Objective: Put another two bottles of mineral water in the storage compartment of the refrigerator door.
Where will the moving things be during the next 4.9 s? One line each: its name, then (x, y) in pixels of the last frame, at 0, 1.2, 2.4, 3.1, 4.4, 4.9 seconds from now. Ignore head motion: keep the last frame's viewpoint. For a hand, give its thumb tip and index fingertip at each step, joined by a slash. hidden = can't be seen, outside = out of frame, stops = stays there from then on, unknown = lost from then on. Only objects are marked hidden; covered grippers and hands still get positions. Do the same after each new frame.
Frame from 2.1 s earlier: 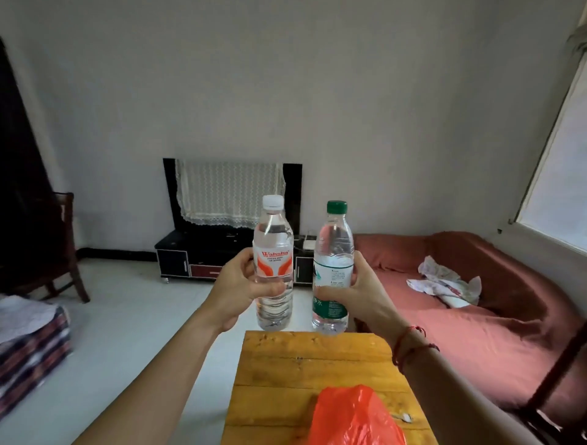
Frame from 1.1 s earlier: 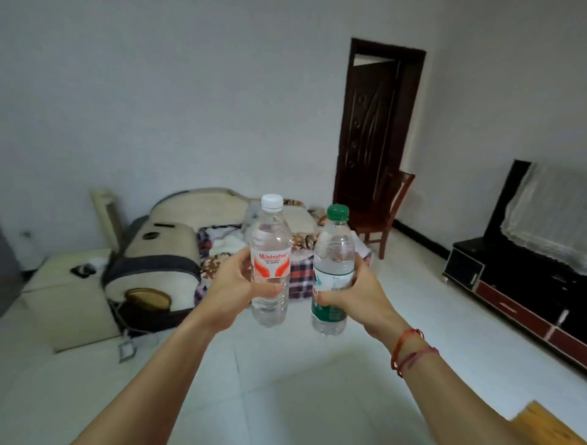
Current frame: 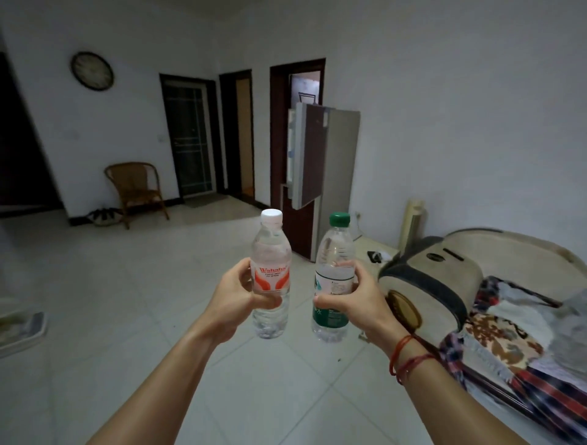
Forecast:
white-capped water bottle with red label: (271, 274) (224, 212) (210, 168) (221, 156) (253, 150) (279, 150)
green-capped water bottle: (334, 277) (259, 211) (230, 167) (238, 157) (264, 152) (287, 152)
left hand: (278, 306)/(274, 269) (229, 225)/(226, 210) (212, 175)/(211, 166) (223, 161)/(222, 154) (253, 153)/(253, 149) (277, 153)/(281, 149)
right hand: (313, 302)/(330, 268) (248, 223)/(256, 207) (224, 173)/(229, 165) (233, 162)/(237, 156) (260, 155)/(264, 151) (282, 155)/(288, 151)

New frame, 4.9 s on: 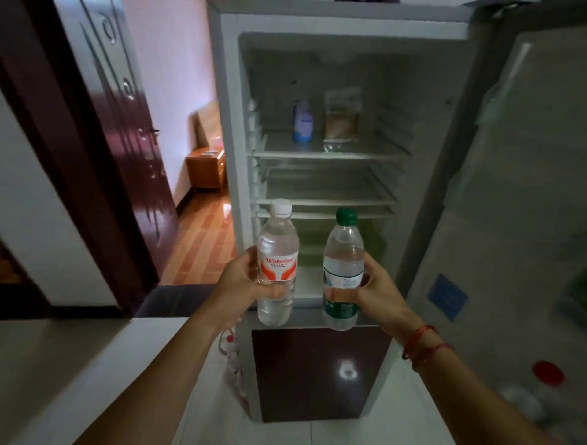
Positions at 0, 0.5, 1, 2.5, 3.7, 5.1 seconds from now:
white-capped water bottle with red label: (277, 264) (364, 259) (406, 277) (436, 302) (431, 313) (432, 308)
green-capped water bottle: (343, 270) (415, 286) (471, 335) (463, 335) (467, 353) (463, 342)
left hand: (287, 294)/(278, 256) (357, 281)/(366, 256) (395, 301)/(413, 275) (424, 319)/(446, 297) (416, 329)/(442, 309) (405, 295)/(412, 265)
right hand: (327, 295)/(336, 261) (390, 298)/(412, 275) (431, 337)/(475, 320) (437, 334)/(464, 329) (437, 348)/(466, 348) (440, 325)/(484, 324)

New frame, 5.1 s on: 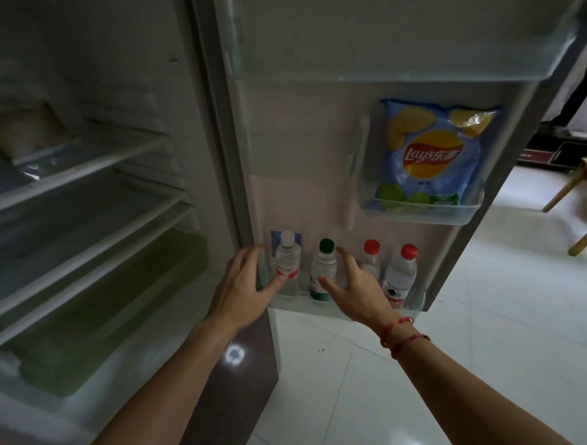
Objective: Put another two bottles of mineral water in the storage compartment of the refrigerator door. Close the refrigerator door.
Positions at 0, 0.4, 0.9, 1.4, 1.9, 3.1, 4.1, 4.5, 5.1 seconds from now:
maroon upper refrigerator door: (367, 142) (367, 142) (367, 142) (367, 142) (367, 142) (367, 142) (360, 138) (371, 153) (388, 222)
left hand: (282, 275)/(263, 245) (289, 291)/(260, 254) (301, 308)/(266, 267) (300, 385)/(259, 321) (350, 429)/(298, 344) (561, 252)/(552, 200) (524, 187)/(525, 154) (559, 213)/(554, 174) outside
right hand: (319, 275)/(336, 248) (326, 291)/(339, 248) (340, 301)/(351, 254) (349, 364)/(363, 300) (406, 405)/(418, 331) (525, 272)/(542, 237) (466, 218)/(489, 200) (486, 235)/(503, 213) (508, 379)/(506, 310)

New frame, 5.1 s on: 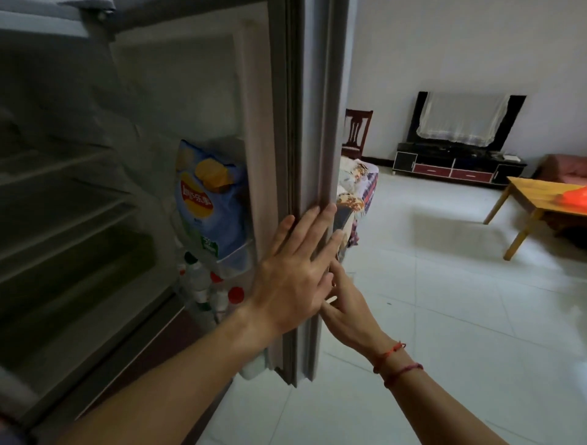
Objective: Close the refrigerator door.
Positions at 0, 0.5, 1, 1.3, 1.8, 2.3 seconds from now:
maroon upper refrigerator door: (238, 193) (126, 220) (30, 202) (14, 188) (16, 177) (18, 182)
left hand: (331, 269)/(338, 225) (188, 330)/(128, 276) outside outside outside outside
right hand: (305, 286)/(317, 249) (152, 353)/(179, 272) outside/(7, 258) outside outside outside

